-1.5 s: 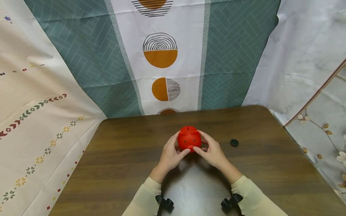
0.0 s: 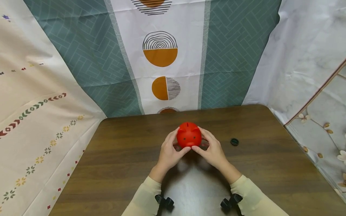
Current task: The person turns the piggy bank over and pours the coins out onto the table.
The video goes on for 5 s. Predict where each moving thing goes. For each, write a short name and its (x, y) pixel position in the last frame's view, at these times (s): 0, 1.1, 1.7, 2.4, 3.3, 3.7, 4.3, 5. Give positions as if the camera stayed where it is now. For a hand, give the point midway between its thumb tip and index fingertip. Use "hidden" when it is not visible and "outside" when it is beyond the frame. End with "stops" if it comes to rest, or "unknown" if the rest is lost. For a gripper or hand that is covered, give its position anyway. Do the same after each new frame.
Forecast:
red piggy bank: (189, 136) (189, 130) (189, 135) (188, 135) (189, 133) (189, 134) (190, 133) (189, 127)

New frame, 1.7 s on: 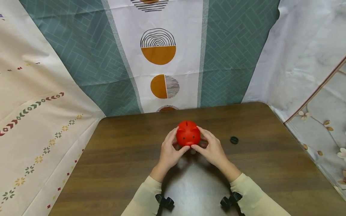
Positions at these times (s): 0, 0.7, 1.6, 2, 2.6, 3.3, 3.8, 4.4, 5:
red piggy bank: (188, 134) (187, 134) (188, 132) (188, 133) (189, 131) (188, 126) (188, 132) stops

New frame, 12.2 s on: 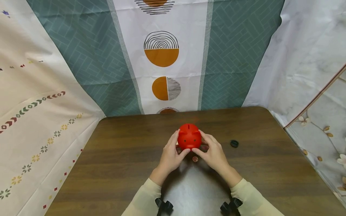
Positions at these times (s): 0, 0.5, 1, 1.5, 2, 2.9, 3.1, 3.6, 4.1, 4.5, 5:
red piggy bank: (189, 137) (189, 129) (189, 135) (189, 130) (190, 133) (189, 129) (190, 133) (190, 136) (190, 136) (189, 128) (190, 136)

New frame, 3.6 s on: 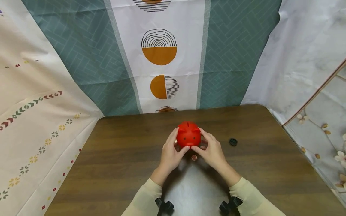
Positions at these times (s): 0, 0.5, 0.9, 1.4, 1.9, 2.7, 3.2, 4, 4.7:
red piggy bank: (189, 135) (189, 135) (188, 127) (189, 135) stops

